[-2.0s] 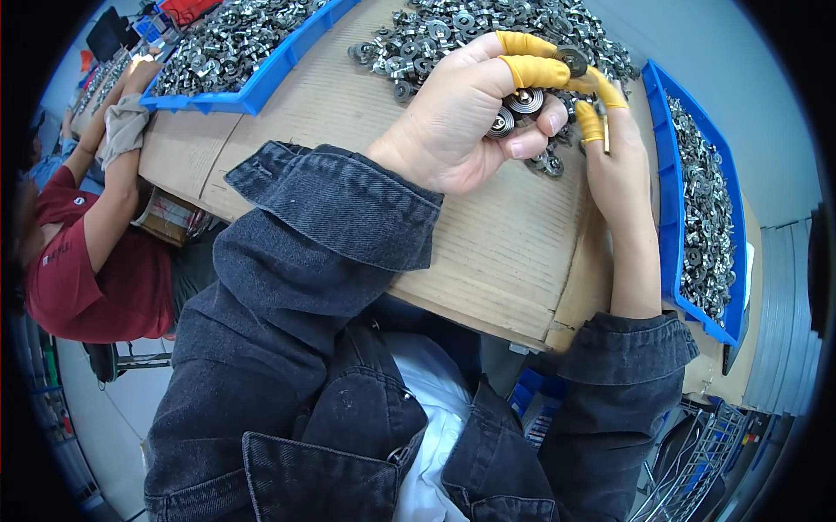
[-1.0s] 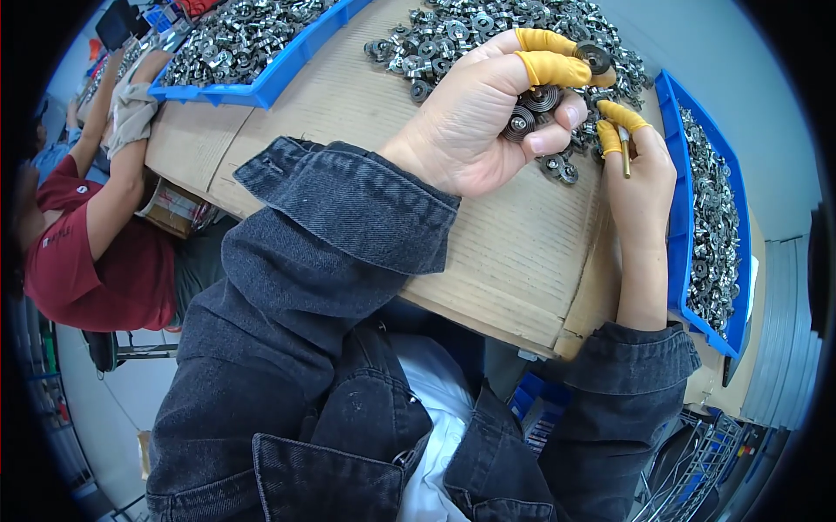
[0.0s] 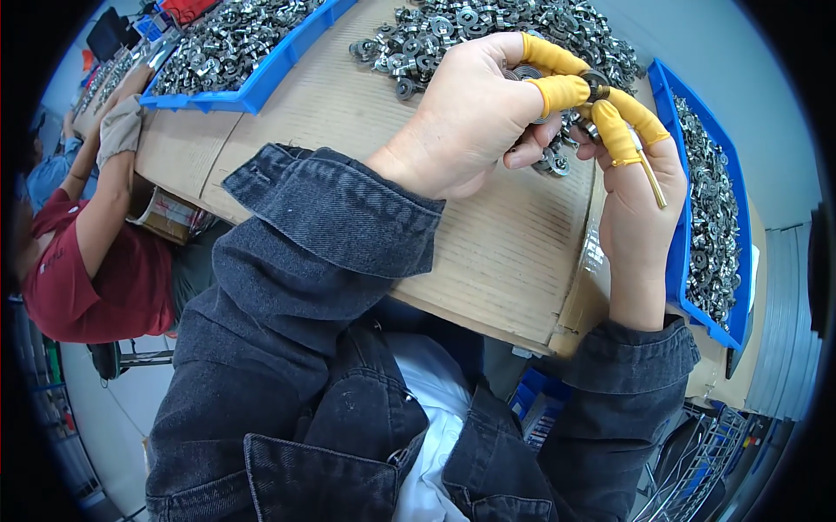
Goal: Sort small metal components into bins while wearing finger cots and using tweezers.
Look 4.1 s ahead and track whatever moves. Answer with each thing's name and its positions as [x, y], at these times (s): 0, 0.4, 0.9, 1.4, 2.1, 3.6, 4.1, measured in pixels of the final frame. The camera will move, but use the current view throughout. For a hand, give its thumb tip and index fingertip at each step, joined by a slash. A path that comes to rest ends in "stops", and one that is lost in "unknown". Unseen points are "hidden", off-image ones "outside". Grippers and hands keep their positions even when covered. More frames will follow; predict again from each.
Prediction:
brass-handled pick tool: [645, 164] [662, 166] [654, 171] [649, 163] stops
round metal coil component: [593, 85] [604, 119] [590, 90] [602, 86] [596, 91] stops
handful of metal coil components: [533, 102] [513, 106] [530, 88] [531, 89] [532, 77] [518, 127] [528, 88]
left hand: [563, 94]/[577, 81] [542, 66]/[561, 56] [560, 117]/[573, 92] [573, 98]/[583, 79] [566, 91]/[574, 65] [542, 75]/[561, 71] [557, 104]/[568, 86]
right hand: [609, 125]/[610, 94] [631, 119]/[620, 87] [621, 125]/[615, 92] [612, 127]/[610, 93] [602, 128]/[615, 98] [605, 129]/[613, 103] [610, 128]/[614, 97]

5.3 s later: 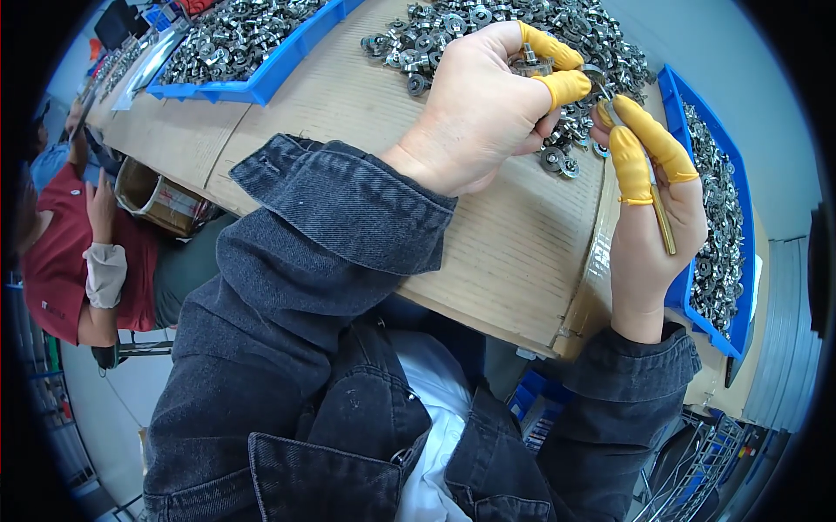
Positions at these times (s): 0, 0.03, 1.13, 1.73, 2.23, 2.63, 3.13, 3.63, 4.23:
brass-handled pick tool: [649, 179] [649, 179] [658, 181] [666, 178] [638, 191] [644, 197] [640, 194] [632, 192] [645, 194]
round metal coil component: [593, 74] [592, 74] [599, 71] [599, 73] [594, 85] [597, 77] [600, 86] [593, 92] [600, 78]
right hand: [624, 151]/[634, 114] [624, 151]/[634, 114] [644, 150]/[639, 108] [647, 153]/[643, 112] [608, 155]/[613, 121] [611, 157]/[621, 123] [608, 158]/[618, 125] [602, 162]/[610, 130] [628, 161]/[628, 126]

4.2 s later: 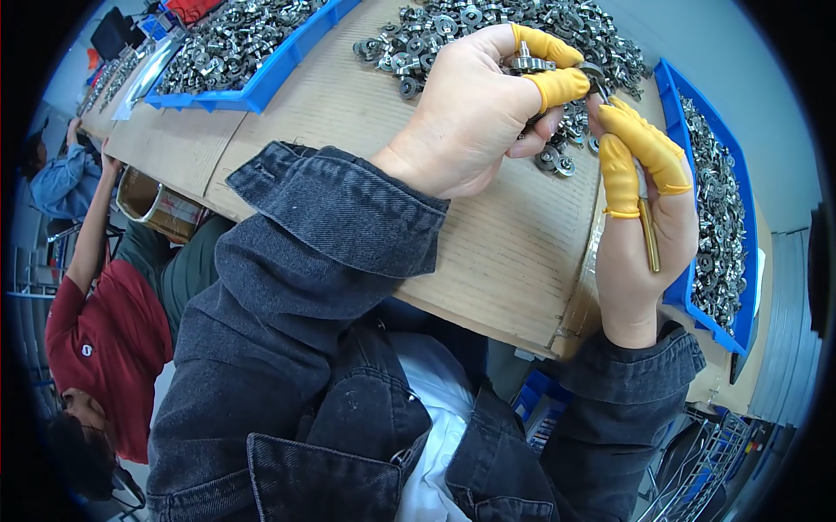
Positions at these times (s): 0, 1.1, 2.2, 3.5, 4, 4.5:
brass-handled pick tool: [640, 191] [672, 174] [636, 181] hidden [632, 182] [632, 182]
round metal coil component: [590, 73] [578, 47] [528, 61] hidden hidden hidden
handful of metal coil components: [528, 70] [519, 104] [507, 94] hidden [722, 221] hidden
left hand: [570, 86]/[570, 69] [538, 64]/[549, 44] [518, 36]/[559, 46] [570, 165]/[567, 122] [571, 123]/[579, 88] [350, 166]/[364, 122]
right hand: [621, 157]/[620, 121] [668, 148]/[666, 114] [638, 177]/[636, 140] [619, 182]/[602, 149] [741, 193]/[736, 172] [779, 237]/[774, 230]

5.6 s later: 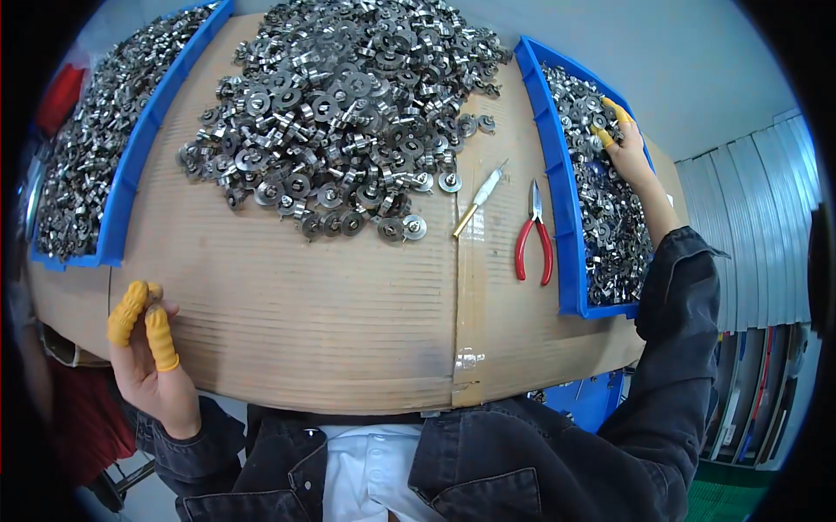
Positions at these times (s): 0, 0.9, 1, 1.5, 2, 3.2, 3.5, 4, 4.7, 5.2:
left hand: [155, 319]/[140, 288] [391, 405]/[422, 383] [433, 463]/[454, 428] [400, 428]/[448, 363] [336, 511]/[372, 439] [351, 484]/[395, 385] [335, 489]/[364, 387] [365, 440]/[356, 419] [342, 406]/[316, 390] [350, 416]/[354, 385]
right hand: [596, 132]/[606, 106] [507, 281]/[478, 234] [439, 385]/[393, 336] [444, 361]/[411, 324] [417, 396]/[376, 379] [384, 308]/[351, 280] [426, 355]/[391, 331] [368, 424]/[348, 410] [384, 399]/[359, 390] [391, 377]/[364, 362]

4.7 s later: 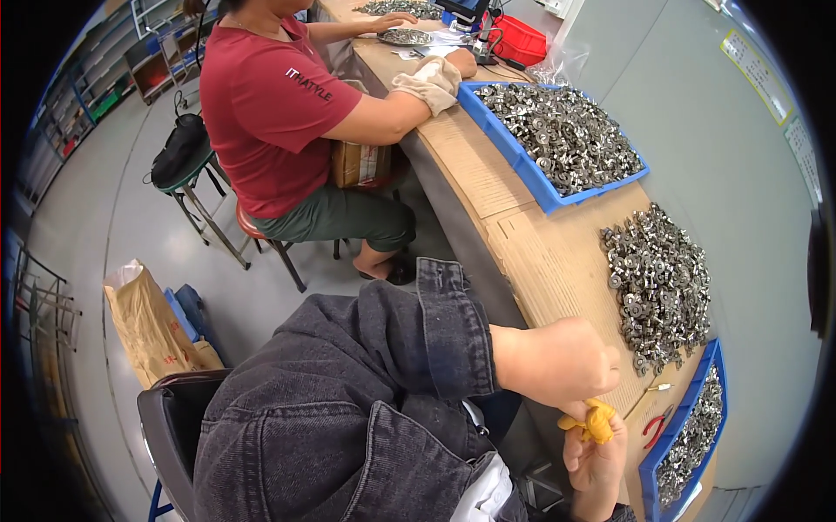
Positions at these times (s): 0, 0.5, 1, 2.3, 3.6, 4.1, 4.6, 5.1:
left hand: [578, 396]/[590, 376] [606, 395]/[603, 390] [586, 433]/[584, 433] [580, 380]/[588, 380] [573, 428]/[573, 429] [564, 407]/[567, 404] [589, 400]/[583, 406] [569, 431]/[578, 416]
right hand: [594, 412]/[582, 400] [599, 408]/[594, 391] [564, 429]/[556, 415] [609, 462]/[606, 401] [569, 449]/[590, 387] [589, 444]/[604, 396] [584, 420]/[581, 396] [571, 414]/[574, 381]

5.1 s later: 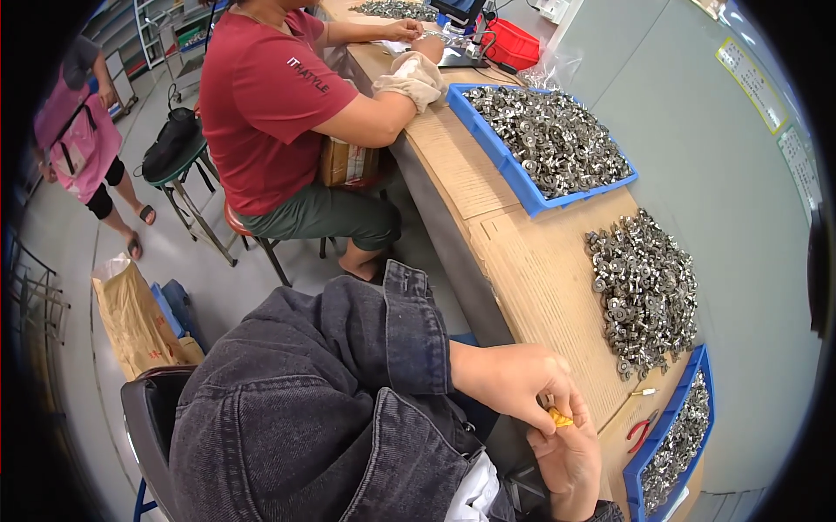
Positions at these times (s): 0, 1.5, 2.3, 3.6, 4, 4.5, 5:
left hand: [549, 434]/[559, 420] [574, 412]/[592, 406] [568, 409]/[585, 401] [526, 477]/[528, 473] [501, 513]/[522, 513] outside [478, 271]/[505, 255]
right hand: [552, 418]/[555, 385] [571, 388]/[557, 373] [583, 380]/[572, 364] [624, 405]/[634, 390] [637, 408]/[644, 393] [635, 376]/[648, 361] [582, 403]/[596, 386]

